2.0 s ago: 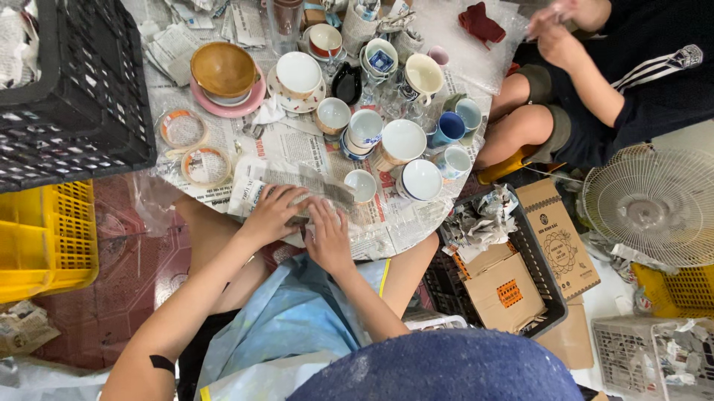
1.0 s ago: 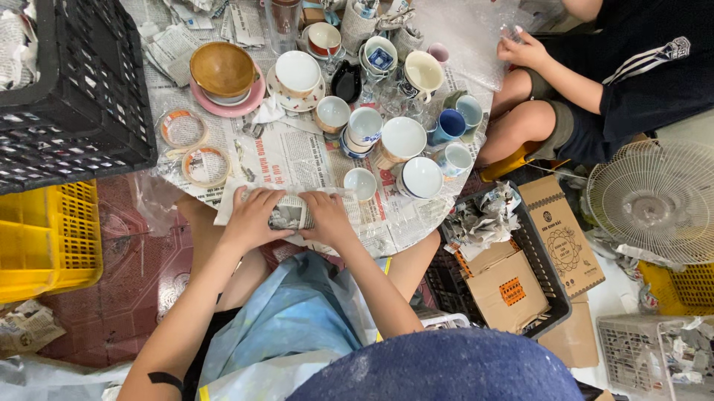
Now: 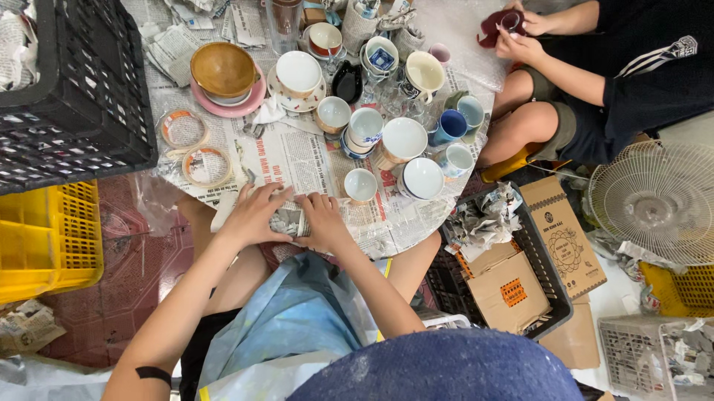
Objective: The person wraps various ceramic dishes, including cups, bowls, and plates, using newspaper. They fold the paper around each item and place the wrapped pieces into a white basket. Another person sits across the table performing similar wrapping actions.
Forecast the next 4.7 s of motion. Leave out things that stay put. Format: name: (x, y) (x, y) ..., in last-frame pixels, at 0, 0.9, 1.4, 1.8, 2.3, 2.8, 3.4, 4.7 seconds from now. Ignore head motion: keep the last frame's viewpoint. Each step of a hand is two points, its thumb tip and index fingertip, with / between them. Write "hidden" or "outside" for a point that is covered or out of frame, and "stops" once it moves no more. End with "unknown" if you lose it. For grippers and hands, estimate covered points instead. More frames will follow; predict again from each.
newspaper-wrapped cup: (288, 218) (287, 226) (288, 207) (289, 211) (289, 209) (285, 217) (285, 214) (266, 160)
roll of beige tape: (206, 166) (206, 166) (206, 166) (206, 166) (206, 166) (206, 166) (206, 166) (291, 149)
left hand: (287, 240)/(290, 189) (286, 249)/(288, 212) (286, 230)/(286, 195) (286, 233)/(286, 201) (286, 231)/(286, 194) (278, 239)/(283, 200) (289, 224)/(284, 198) (289, 185)/(267, 154)
right hand: (296, 241)/(299, 198) (294, 201)/(295, 194) (298, 184)/(296, 176) (297, 189)/(296, 187) (300, 198)/(294, 193) (286, 237)/(296, 199) (289, 238)/(295, 200) (314, 147)/(314, 147)

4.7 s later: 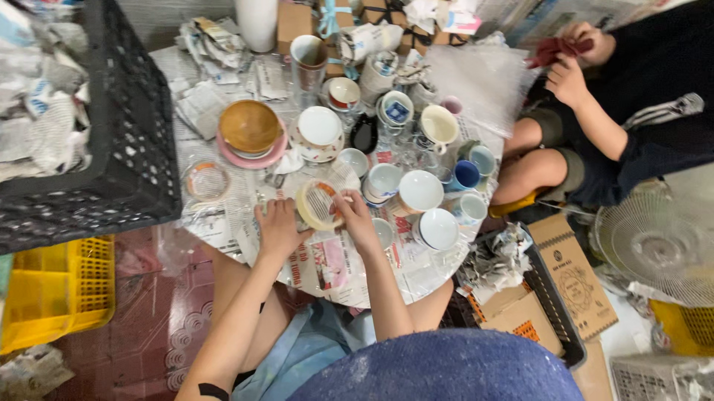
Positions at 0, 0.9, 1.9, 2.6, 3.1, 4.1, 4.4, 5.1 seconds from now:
newspaper-wrapped cup: (292, 212) (316, 221) stops
roll of beige tape: (320, 205) (343, 251) (322, 248) (321, 262) (317, 260) (237, 177) (247, 177) (250, 180)
left hand: (312, 233)/(291, 203) (320, 263)/(312, 222) (338, 265)/(323, 262) (339, 277)/(340, 263) (332, 254)/(332, 248) (251, 199)/(255, 166) (266, 208)/(257, 171) (297, 213)/(284, 193)
right hand: (339, 198)/(338, 197) (357, 243)/(355, 240) (353, 261)/(355, 259) (343, 275)/(345, 268) (335, 258)/(337, 252) (328, 234)/(343, 210) (333, 229)/(354, 201) (324, 237)/(324, 218)

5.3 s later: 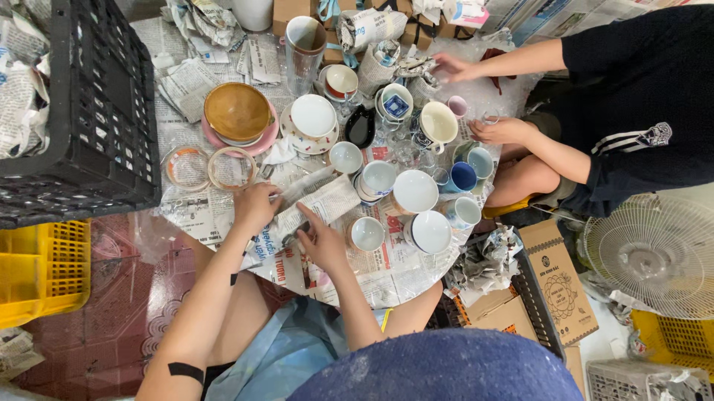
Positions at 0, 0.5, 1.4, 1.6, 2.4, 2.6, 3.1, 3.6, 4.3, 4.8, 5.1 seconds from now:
newspaper-wrapped cup: (296, 216) (301, 225) (306, 227) (310, 229) (309, 229) (307, 228) (310, 232) (308, 236) stops
left hand: (280, 199)/(278, 192) (298, 214)/(296, 210) (304, 230)/(301, 221) (305, 234)/(306, 219) (305, 242)/(302, 238) (299, 238)/(298, 232) (299, 242)/(304, 225) (308, 242)/(307, 234) stops
right hand: (300, 235)/(302, 205) (305, 246)/(303, 220) (307, 245)/(324, 204) (310, 244)/(318, 212) (318, 223)/(318, 218) (318, 226)/(316, 218) (323, 233)/(326, 229) (317, 240)/(325, 230) (326, 242)/(334, 233) (322, 236)/(322, 230) (318, 239)/(318, 234)

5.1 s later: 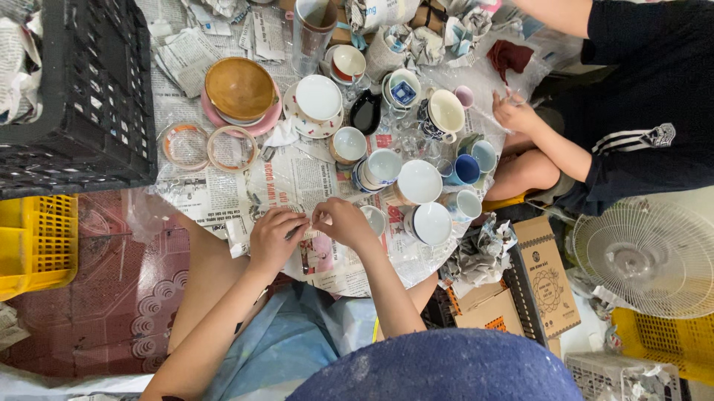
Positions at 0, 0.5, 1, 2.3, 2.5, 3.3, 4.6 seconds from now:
newspaper-wrapped cup: (305, 226) (304, 223) (307, 224) (318, 253) (319, 262) (316, 272) (290, 257)
left hand: (305, 226)/(304, 221) (306, 229)/(306, 224) (306, 227)/(304, 223) (316, 274)/(318, 246) (316, 282)/(317, 262) (329, 297)/(313, 241) (266, 228)/(289, 225)
right hand: (317, 228)/(317, 222) (312, 230)/(311, 191) (319, 212)/(322, 197) (334, 248)/(329, 225) (327, 253)/(317, 231) (345, 278)/(344, 265) (317, 295)/(325, 266)

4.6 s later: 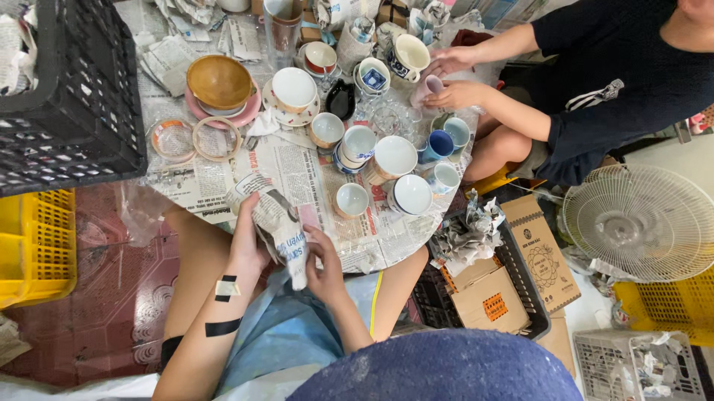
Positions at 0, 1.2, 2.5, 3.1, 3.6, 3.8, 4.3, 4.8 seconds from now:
newspaper-wrapped cup: (278, 223) (289, 234) (303, 246) (304, 239) (303, 232) (293, 225) (301, 231) (294, 224)
left hand: (253, 196)/(275, 196) (273, 205)/(289, 205) (298, 224)/(313, 228) (311, 240)/(309, 220) (311, 234)/(292, 206) (305, 224)/(279, 201) (298, 227)/(302, 204) (277, 212)/(299, 213)
right hand: (307, 256)/(311, 228) (282, 266)/(300, 240) (305, 227)/(315, 225) (318, 218)/(324, 216) (330, 213)/(336, 213) (324, 228)/(328, 225) (319, 236)/(323, 213) (295, 256)/(314, 227)

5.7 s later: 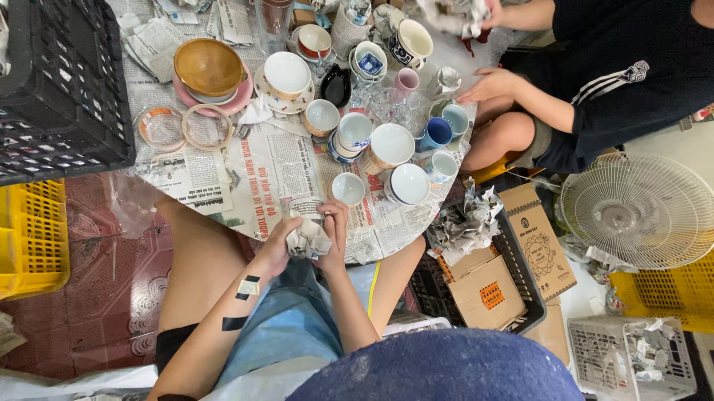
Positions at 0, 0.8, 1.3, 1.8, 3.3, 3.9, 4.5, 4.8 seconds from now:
newspaper-wrapped cup: (307, 231) (289, 221) (276, 210) (280, 208) (284, 211) stops
roll of beige tape: (207, 127) (207, 127) (207, 127) (207, 127) (207, 127) (207, 127) (230, 195) (242, 247)
left hand: (296, 219)/(307, 215) (295, 240)/(278, 197) (277, 234)/(278, 202) (284, 229)/(279, 196) (268, 243)/(276, 177) (235, 183)/(231, 166) (244, 210)/(234, 198) (268, 266)/(267, 255)
right hand: (327, 219)/(320, 214) (310, 217)/(307, 213) (298, 220)/(300, 216) (295, 227)/(300, 219) (311, 227)/(311, 225) (317, 226)/(311, 229) (301, 221)/(307, 208) (277, 238)/(274, 224)

